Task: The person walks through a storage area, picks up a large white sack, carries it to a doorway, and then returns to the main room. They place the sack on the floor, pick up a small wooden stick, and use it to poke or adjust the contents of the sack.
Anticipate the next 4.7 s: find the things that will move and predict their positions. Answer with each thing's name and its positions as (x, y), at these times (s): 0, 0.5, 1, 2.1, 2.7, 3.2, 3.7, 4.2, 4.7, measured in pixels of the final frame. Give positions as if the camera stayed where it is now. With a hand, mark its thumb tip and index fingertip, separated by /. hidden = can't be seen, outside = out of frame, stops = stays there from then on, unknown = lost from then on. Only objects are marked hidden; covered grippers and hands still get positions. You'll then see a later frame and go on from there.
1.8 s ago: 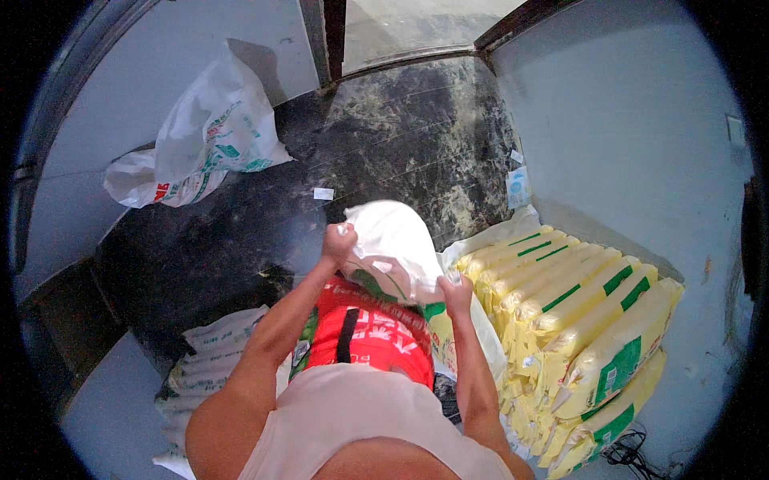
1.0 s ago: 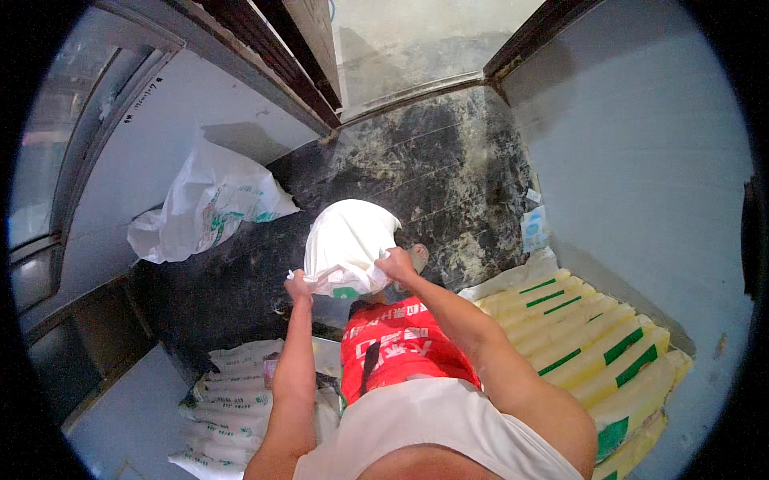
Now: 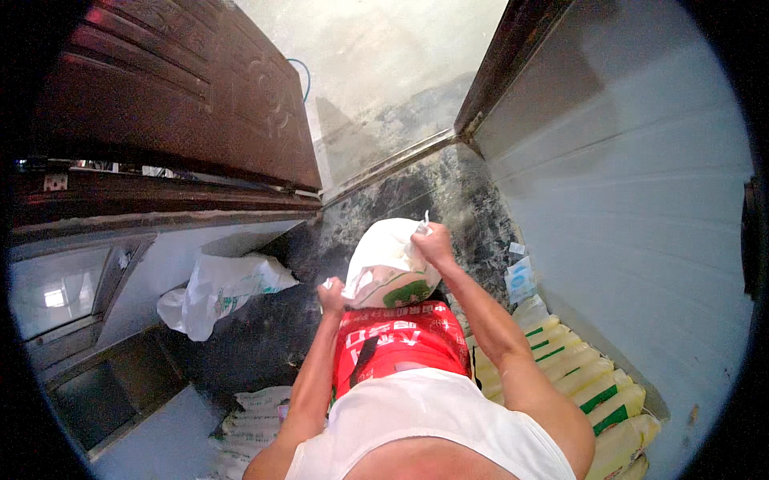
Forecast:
large white flour sack with green logo: (392, 262) (456, 172) (441, 167) (469, 259) (464, 259) (463, 255) (462, 255) (440, 251) (446, 216)
left hand: (337, 281)/(340, 285) (426, 147)/(422, 154) (438, 145)/(431, 149) (473, 250)/(466, 244) (477, 234)/(472, 230) (457, 226)/(454, 224) (450, 228)/(445, 225) (438, 249)/(432, 238) (460, 190)/(451, 188)
right hand: (417, 234)/(419, 233) (518, 197)/(520, 197) (468, 212)/(469, 211) (486, 291)/(480, 297) (478, 278)/(472, 281) (473, 277)/(471, 284) (468, 282)/(466, 290) (431, 310)/(432, 314) (450, 275)/(454, 282)

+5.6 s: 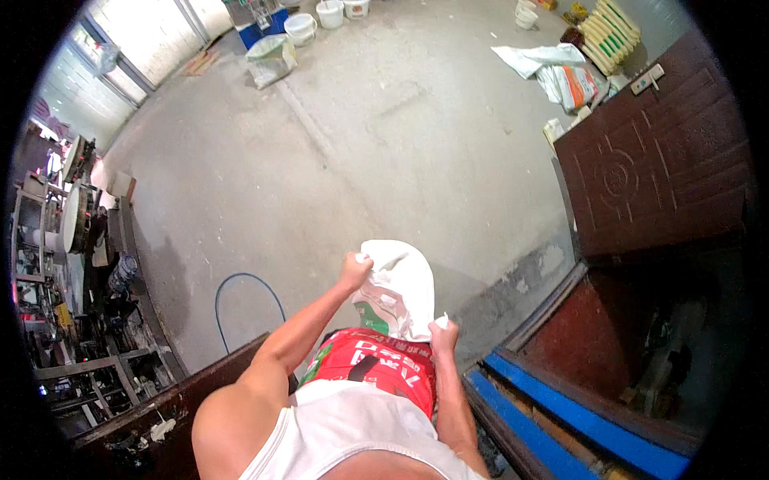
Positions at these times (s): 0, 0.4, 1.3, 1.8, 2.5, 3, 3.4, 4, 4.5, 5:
large white flour sack with green logo: (394, 290) (356, 199) (355, 119) (408, 43) (443, 48) (440, 20) outside outside outside outside
left hand: (367, 261)/(365, 267) (313, 218)/(315, 222) (316, 124)/(319, 125) (384, 41)/(386, 46) (435, 36)/(429, 39) (440, 13)/(435, 17) outside outside outside outside
right hand: (432, 323)/(433, 323) (390, 198)/(392, 198) (376, 109)/(378, 113) (440, 49)/(442, 50) (461, 62)/(463, 68) (461, 27)/(462, 29) outside outside outside outside

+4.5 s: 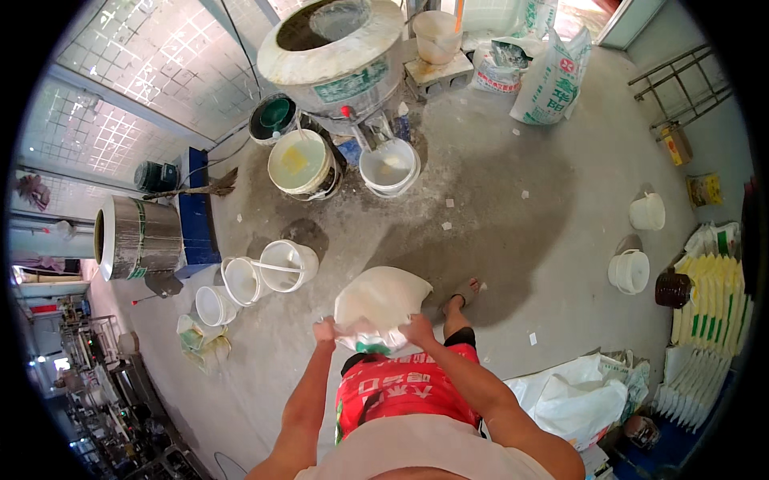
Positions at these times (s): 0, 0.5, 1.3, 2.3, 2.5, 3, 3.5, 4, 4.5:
large white flour sack with green logo: (379, 308) (462, 260) (532, 223) (509, 122) (491, 99) (465, 79) (461, 82) (460, 83) (467, 77)
left hand: (335, 317)/(335, 321) (435, 237)/(434, 245) (544, 180)/(536, 184) (502, 68)/(501, 75) (475, 55)/(477, 59) (427, 51)/(429, 54) (409, 64)/(412, 68) (412, 61)/(418, 63) (444, 44)/(436, 38)
right hand: (405, 325)/(411, 321) (523, 260)/(523, 262) (564, 248)/(565, 249) (558, 119)/(562, 118) (541, 85)/(544, 85) (492, 30)/(494, 35) (497, 27)/(495, 27) (495, 33)/(491, 34) (505, 42)/(505, 44)

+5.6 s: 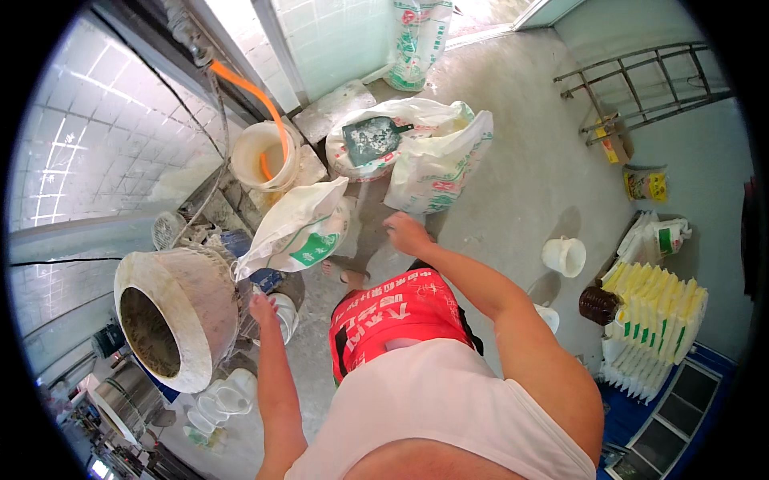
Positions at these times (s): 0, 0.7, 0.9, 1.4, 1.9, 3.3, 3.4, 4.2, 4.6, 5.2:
part-filled white sack with red and green print: (439, 168) (439, 168) (439, 168) (434, 170) (441, 182) (576, 168) (569, 168) (570, 149) (558, 93) (505, 35)
left hand: (262, 292)/(261, 291) (410, 200)/(383, 190) (418, 185)/(397, 174) (419, 180)/(414, 177) (440, 193)/(432, 194) (590, 152)/(576, 156) (582, 150)/(569, 153) (577, 122)/(568, 128) (558, 75)/(550, 84) (507, 42)/(502, 50)
right hand: (391, 230)/(389, 223) (499, 204)/(503, 192) (488, 172)/(497, 157) (465, 147)/(463, 149) (469, 170)/(466, 173) (604, 191)/(597, 198) (594, 193)/(587, 199) (596, 162)/(589, 169) (585, 103)/(580, 107) (512, 16)/(507, 19)

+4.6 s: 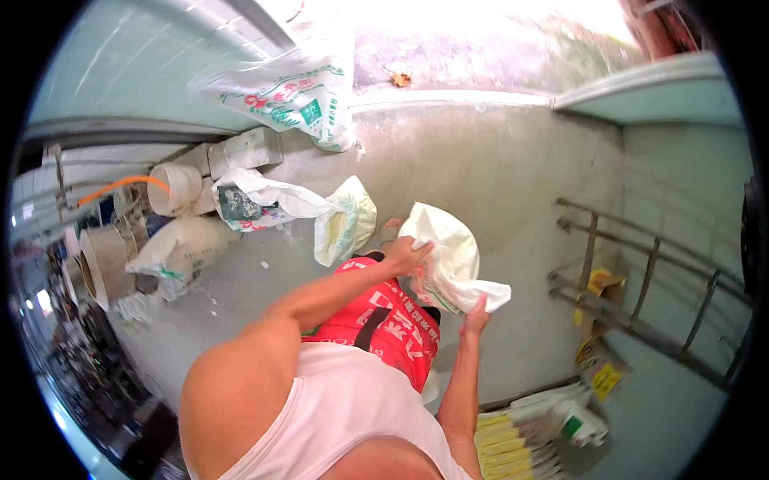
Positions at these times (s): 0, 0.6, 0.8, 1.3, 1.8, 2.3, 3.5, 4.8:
part-filled white sack with red and green print: (447, 258) (396, 145) (377, 139) (316, 130) (314, 147) (346, 148) stops
left hand: (430, 247)/(416, 250) (357, 168)/(360, 172) (333, 164)/(339, 168) (250, 147)/(260, 149) (303, 161)/(291, 177) (345, 225)/(341, 227) (341, 406)/(344, 403) (260, 429)/(261, 427)
right hand: (484, 294)/(482, 290) (434, 108)/(433, 109) (397, 88)/(402, 88) (329, 62)/(338, 61) (345, 124)/(354, 118) (348, 113)/(360, 112) (281, 306)/(284, 299) (187, 376)/(187, 376)

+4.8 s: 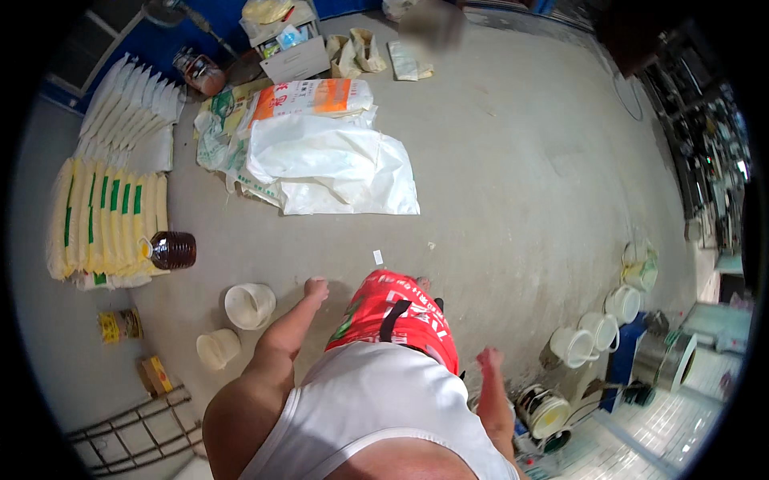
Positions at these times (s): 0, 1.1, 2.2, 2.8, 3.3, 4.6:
small wooden stick: hidden hidden hidden (321, 38) hidden (511, 349)
left hand: (325, 280)/(327, 279) (363, 100)/(363, 104) (413, 72)/(416, 78) (415, 43)/(417, 49) (467, 66)/(465, 71) (541, 358)/(536, 356)
right hand: (485, 349)/(485, 350) (494, 70)/(496, 70) (307, 41)/(305, 43) (314, 35)/(317, 33) (343, 29)/(347, 28) (480, 338)/(474, 341)

